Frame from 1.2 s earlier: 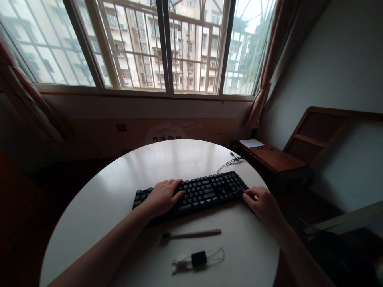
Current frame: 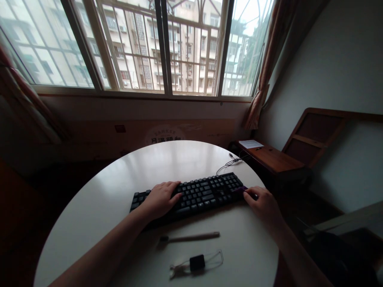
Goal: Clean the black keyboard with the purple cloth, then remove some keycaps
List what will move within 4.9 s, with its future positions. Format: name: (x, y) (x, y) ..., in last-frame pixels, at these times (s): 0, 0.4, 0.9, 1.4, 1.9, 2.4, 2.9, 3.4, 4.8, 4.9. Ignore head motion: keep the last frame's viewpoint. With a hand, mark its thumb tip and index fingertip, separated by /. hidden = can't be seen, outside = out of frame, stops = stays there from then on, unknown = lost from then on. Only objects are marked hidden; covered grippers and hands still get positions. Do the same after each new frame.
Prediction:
purple cloth: (246, 191) (246, 190) (247, 188) (245, 191) (246, 190) (230, 205) (230, 202) (235, 202) (164, 224) (165, 222)
left hand: (181, 194)/(181, 184) (181, 194)/(181, 184) (181, 194)/(181, 183) (181, 194)/(181, 183) (181, 194)/(181, 184) (181, 194)/(181, 184) (181, 194)/(181, 183) (153, 173)/(154, 171) (157, 184)/(156, 190) (156, 184)/(155, 190)
right hand: (245, 193)/(245, 196) (249, 190)/(249, 195) (251, 188)/(251, 192) (248, 191)/(247, 192) (250, 189)/(247, 188) (235, 206)/(228, 203) (239, 203)/(233, 201) (241, 202)/(239, 200) (168, 228)/(175, 228) (170, 222)/(173, 222)

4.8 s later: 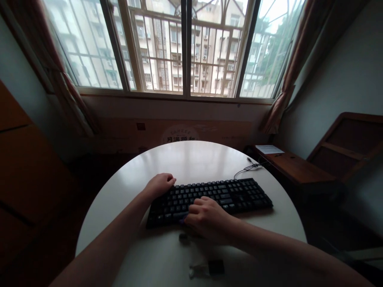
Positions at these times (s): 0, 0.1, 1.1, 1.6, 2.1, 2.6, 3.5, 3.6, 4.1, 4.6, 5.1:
purple cloth: (184, 219) (185, 217) (205, 190) (193, 204) (224, 268) (224, 265) (227, 260) (222, 262) (212, 262) stops
wire keycap puller with black handle: (215, 267) (215, 267) (215, 267) (215, 268) (247, 183) (236, 168) (225, 175) (224, 175) (221, 186) (219, 185) (214, 181)
left hand: (176, 180)/(174, 185) (175, 179)/(173, 185) (201, 191)/(203, 187) (185, 203)/(191, 205) (209, 258)/(214, 259) (226, 270)/(224, 244) (232, 267)/(228, 250) (237, 264)/(225, 243) (199, 192)/(198, 184) (199, 189)/(196, 188) (199, 189)/(195, 193)
right hand: (187, 224)/(194, 225) (190, 218)/(193, 219) (217, 197)/(212, 191) (224, 278)/(223, 265) (252, 189)/(247, 192) (236, 170)/(234, 172) (224, 172)/(219, 174) (223, 173)/(219, 176) (220, 193)/(218, 187) (220, 189)/(216, 185) (223, 176)/(214, 176)

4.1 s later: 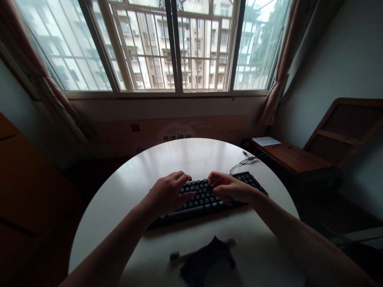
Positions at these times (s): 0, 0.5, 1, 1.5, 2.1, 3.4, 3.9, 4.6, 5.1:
wire keycap puller with black handle: (214, 183) (212, 182) (208, 178) (210, 183) (189, 173) (152, 181) (152, 182) (150, 186) (151, 186)
left hand: (192, 191)/(191, 183) (192, 188)/(189, 187) (193, 188)/(189, 193) (196, 192)/(190, 195) (158, 167)/(158, 176) (150, 194)/(145, 200) stops
right hand: (213, 191)/(211, 185) (212, 187)/(209, 183) (214, 173)/(207, 173) (206, 181)/(204, 182) (184, 171)/(186, 177) (147, 181)/(149, 185) (146, 185)/(148, 187) (144, 192)/(147, 193) (145, 191)/(147, 191)

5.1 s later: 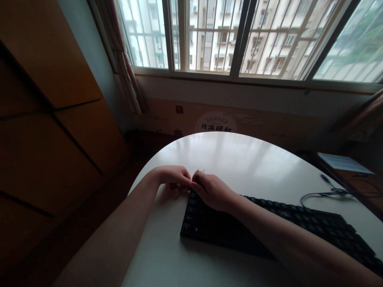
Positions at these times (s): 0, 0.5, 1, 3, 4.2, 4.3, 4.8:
wire keycap puller with black handle: (197, 180) (198, 179) (201, 178) hidden (221, 157) (221, 157) (218, 159)
black keycap: hidden hidden (195, 188) (196, 165) (198, 149) stops
left hand: (195, 189)/(187, 191) (197, 188)/(187, 191) (196, 188)/(187, 191) (196, 168)/(196, 164) (195, 150)/(197, 148) (195, 151)/(197, 148) (188, 149)/(189, 145)

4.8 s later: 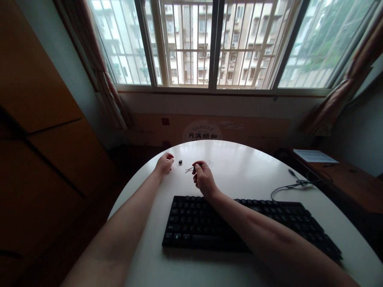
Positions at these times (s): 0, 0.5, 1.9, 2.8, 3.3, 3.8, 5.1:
wire keycap puller with black handle: (197, 168) (191, 168) (190, 189) (198, 183) (200, 179) (202, 176) hidden
black keycap: hidden hidden hidden (189, 193) (188, 185) (187, 180) (183, 179)
left hand: (173, 161)/(174, 157) (178, 172)/(178, 172) (185, 200)/(181, 201) (184, 200)/(183, 200) (191, 184)/(193, 184) (188, 181)/(190, 178) (180, 175)/(182, 174)
right hand: (196, 164)/(194, 166) (186, 169)/(187, 169) (185, 193)/(185, 194) (195, 182)/(195, 185) (195, 181)/(195, 182) (201, 176)/(198, 176) unknown

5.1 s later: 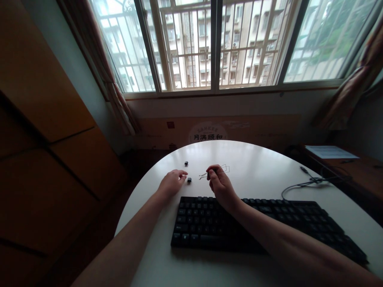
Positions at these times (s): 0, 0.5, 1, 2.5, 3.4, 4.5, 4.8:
wire keycap puller with black handle: hidden (215, 171) (214, 171) (212, 172) (221, 166) (205, 186) (203, 191)
black keycap: (189, 180) (190, 173) (192, 161) (190, 161) (191, 164) stops
left hand: (186, 176)/(188, 175) (188, 174)/(191, 171) (191, 163)/(194, 161) (189, 162)/(191, 159) (183, 161)/(188, 161) (202, 189)/(199, 192) (202, 185)/(199, 191)

